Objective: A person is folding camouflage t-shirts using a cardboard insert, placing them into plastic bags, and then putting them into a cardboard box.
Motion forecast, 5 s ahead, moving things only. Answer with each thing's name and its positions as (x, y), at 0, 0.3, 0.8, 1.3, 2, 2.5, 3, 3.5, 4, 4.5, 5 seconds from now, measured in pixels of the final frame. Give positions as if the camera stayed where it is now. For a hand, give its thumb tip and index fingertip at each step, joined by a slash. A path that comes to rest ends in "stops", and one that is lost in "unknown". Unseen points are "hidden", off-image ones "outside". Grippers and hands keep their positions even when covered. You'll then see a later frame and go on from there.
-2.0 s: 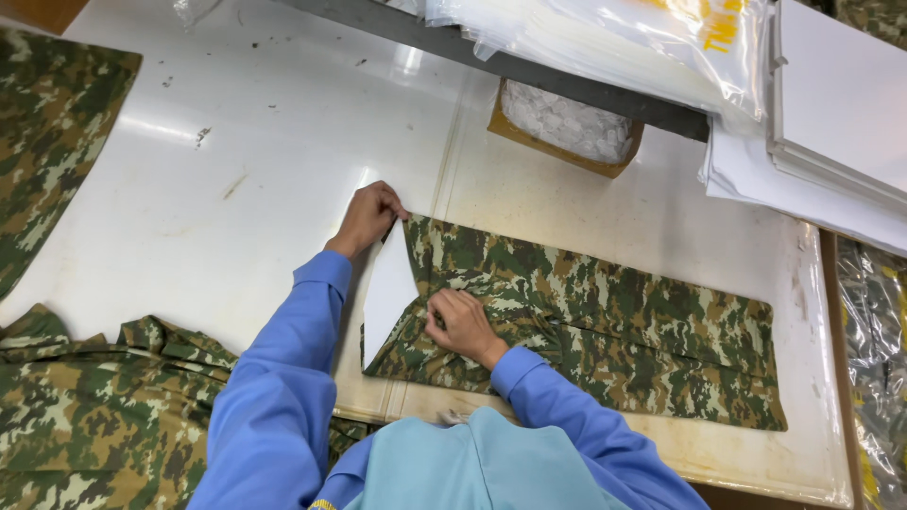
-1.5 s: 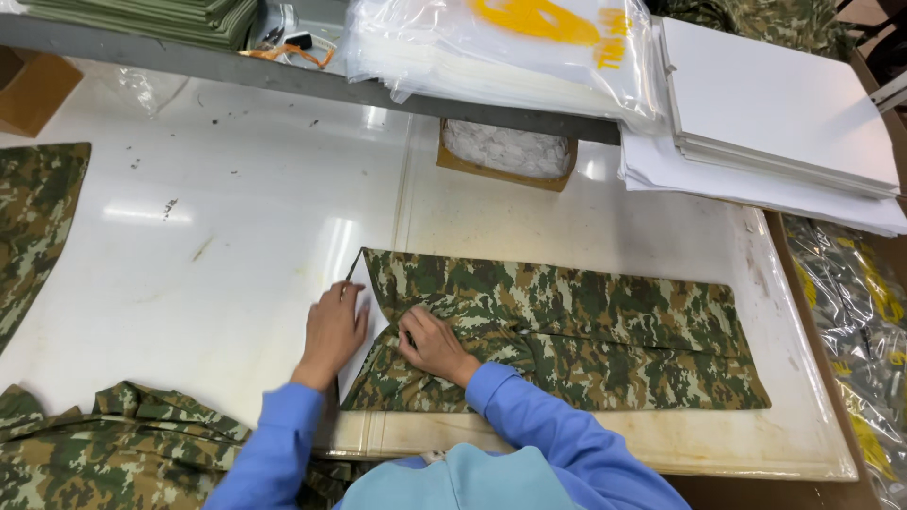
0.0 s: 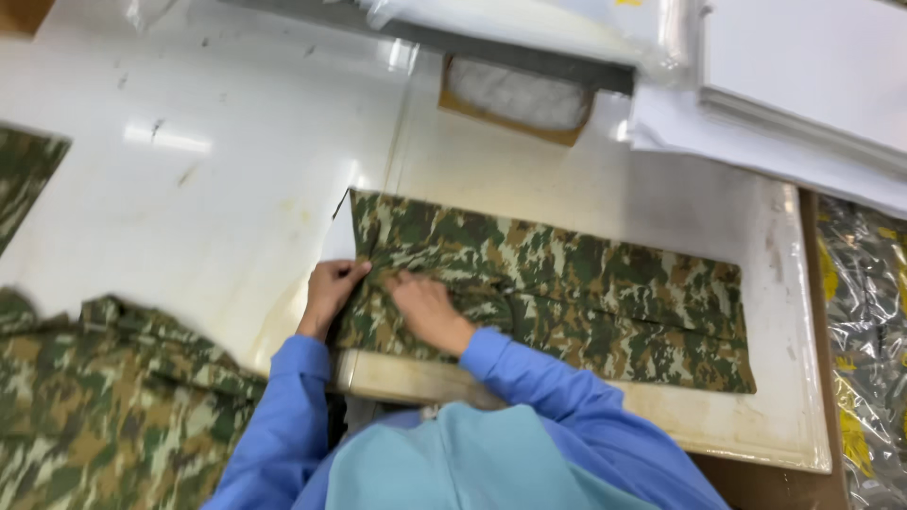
camouflage t-shirt: (546, 296) (528, 297) (527, 296) (534, 291) (564, 280) (559, 296) (556, 290) (558, 285) (580, 276) (574, 282) (551, 295)
white cardboard insert: (340, 244) (338, 248) (338, 244) (339, 236) (337, 242) (339, 245) (340, 242) (344, 222) (347, 222) (343, 234) (340, 236)
small clear plastic clip: hidden hidden hidden hidden (379, 255) (375, 262) (364, 265) stops
right hand: (404, 311)/(391, 299) (435, 362)/(422, 359) (517, 121)/(524, 96) (546, 105)/(541, 116) (387, 261)/(382, 258) (379, 273)/(371, 265) (371, 268)/(365, 271) (348, 276)/(348, 282) (363, 269)/(361, 280) (368, 263)/(362, 272) (378, 268)/(343, 274)

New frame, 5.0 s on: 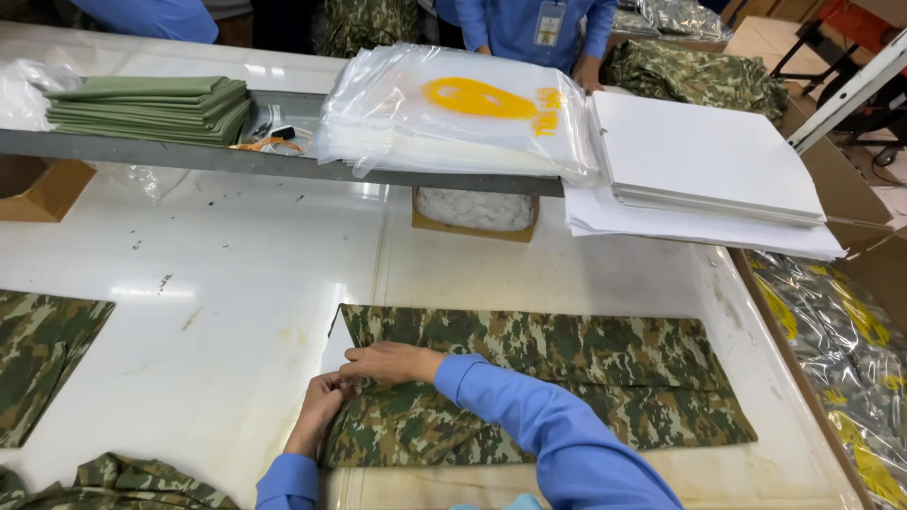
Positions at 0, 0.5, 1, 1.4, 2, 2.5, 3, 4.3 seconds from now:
camouflage t-shirt: (536, 371) (535, 377) (514, 365) (527, 378) (555, 356) (554, 364) (596, 369) (496, 380)
white cardboard insert: (337, 351) (336, 354) (364, 353) (364, 353) (364, 353) (364, 353) (364, 353) hidden
small clear plastic clip: (359, 379) (357, 379) (388, 363) (388, 363) (388, 363) (388, 363) (388, 363) hidden
left hand: (359, 400)/(361, 396) (359, 398)/(358, 380) (513, 389)/(521, 366) (635, 367)/(645, 343) (665, 368)/(672, 345) (636, 373)/(637, 340) (549, 411)/(561, 378) (473, 333)/(460, 340)
right hand: (375, 374)/(344, 386) (422, 383)/(396, 375) (691, 377)/(691, 366) (691, 362)/(699, 342) (695, 389)/(722, 391) (716, 373)/(726, 374) (784, 331)/(770, 315) (536, 308)/(549, 314)

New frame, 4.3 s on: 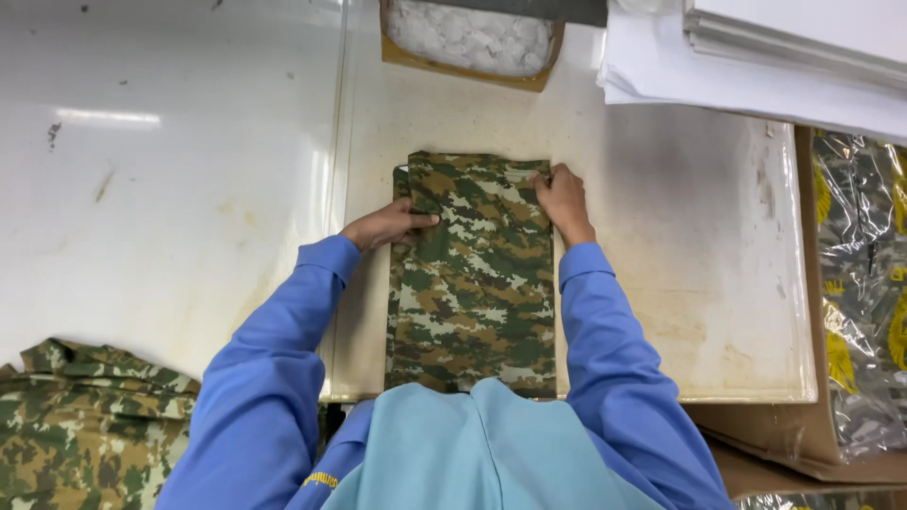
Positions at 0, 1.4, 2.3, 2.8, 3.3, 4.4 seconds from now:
camouflage t-shirt: (475, 272) (553, 228) (527, 238) (535, 237) (535, 265) (472, 251)
white cardboard insert: hidden (544, 326) (518, 337) (531, 327) hidden hidden
left hand: (449, 222)/(435, 225) (455, 318)/(463, 316) (447, 331)/(445, 333) (454, 317)/(457, 317) (421, 93)/(419, 79) (434, 177)/(415, 167)
right hand: (533, 185)/(548, 192) (637, 340)/(642, 329) (588, 357)/(586, 353) (615, 339)/(617, 341) (739, 136)/(756, 133) (520, 180)/(519, 170)

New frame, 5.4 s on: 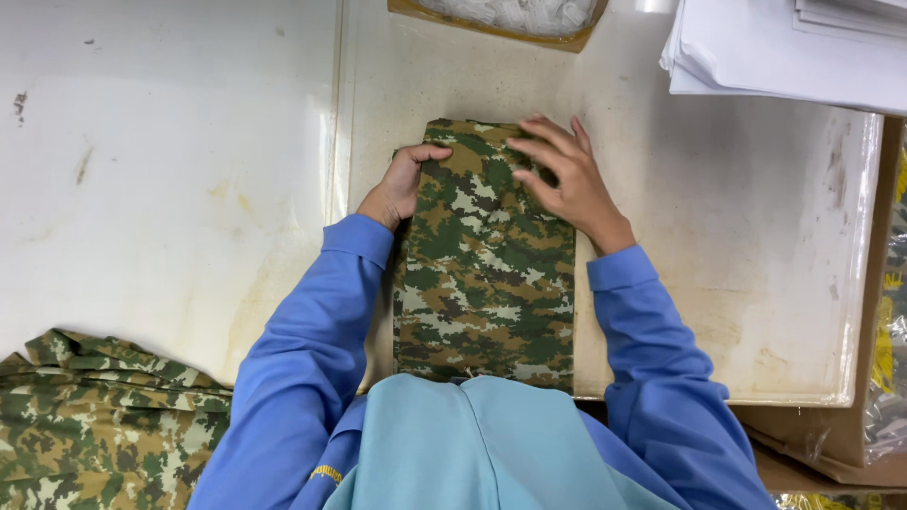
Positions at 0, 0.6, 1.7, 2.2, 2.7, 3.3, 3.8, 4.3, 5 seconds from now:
camouflage t-shirt: (485, 258) (483, 272) (483, 274) (483, 274) (484, 279) (484, 274) (475, 218) (450, 211) (448, 222)
white cardboard insert: hidden (454, 148) (511, 155) (476, 152) (479, 155) (478, 150) (499, 85) (465, 332) (464, 348)
left hand: (447, 163)/(467, 163) (424, 186)/(424, 168) (492, 198)/(494, 180) (400, 192)/(420, 181) (409, 205)/(417, 186) (407, 188)/(390, 164) (375, 151)/(355, 145) (359, 354)/(354, 360) (447, 381)/(450, 352)
right hand: (518, 175)/(516, 143) (484, 179)/(481, 179) (571, 185)/(569, 177) (557, 187)/(563, 165) (564, 182)/(561, 171) (563, 176)/(568, 168) (627, 145)/(638, 123) (558, 343)/(548, 349) (501, 375)/(490, 350)

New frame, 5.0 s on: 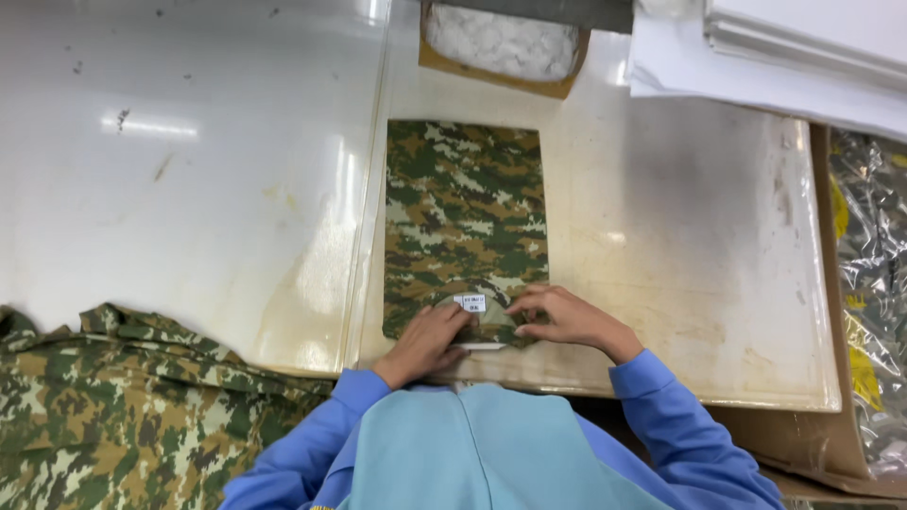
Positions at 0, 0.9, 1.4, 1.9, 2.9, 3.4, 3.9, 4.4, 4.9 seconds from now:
camouflage t-shirt: (466, 231) (466, 241) (484, 254) stops
white cardboard insert: (479, 346) (477, 352) (480, 368) stops
clear plastic bag with yellow emblem: hidden outside (438, 101) (492, 287) (346, 341) (401, 276) (462, 278) (477, 284) (487, 317)
left hand: (466, 363)/(470, 335) (456, 368)/(468, 339) (302, 188)/(367, 181) (332, 307)/(363, 287) (469, 321)/(430, 344) (536, 303)/(490, 302) (575, 323)/(533, 316) (543, 307)/(514, 311) (468, 295)/(491, 259)
right hand: (519, 333)/(508, 316) outside (446, 220)/(444, 217) (562, 337)/(571, 303) (560, 365)/(565, 305) (541, 311)/(539, 266) (547, 381)/(549, 302) (569, 315)/(564, 283) (588, 279)/(573, 277)

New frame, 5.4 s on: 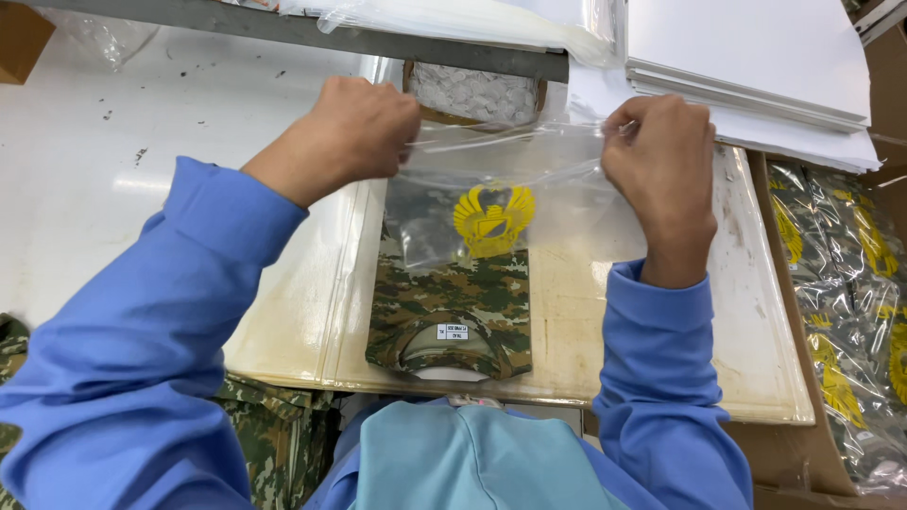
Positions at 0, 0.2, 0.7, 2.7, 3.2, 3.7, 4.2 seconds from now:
clear plastic bag with yellow emblem: (496, 205) (492, 123) (453, 211) (466, 34) (454, 101) (467, 133) (468, 139)
left hand: (387, 150)/(390, 155) (351, 18)/(354, 12) (387, 291)/(380, 274) unknown
right hand: (624, 148)/(604, 141) (683, 50)/(667, 53) (516, 315)/(508, 301) (608, 6)/outside (510, 175)/(507, 156) (526, 210)/(528, 192) (531, 225)/(530, 224)

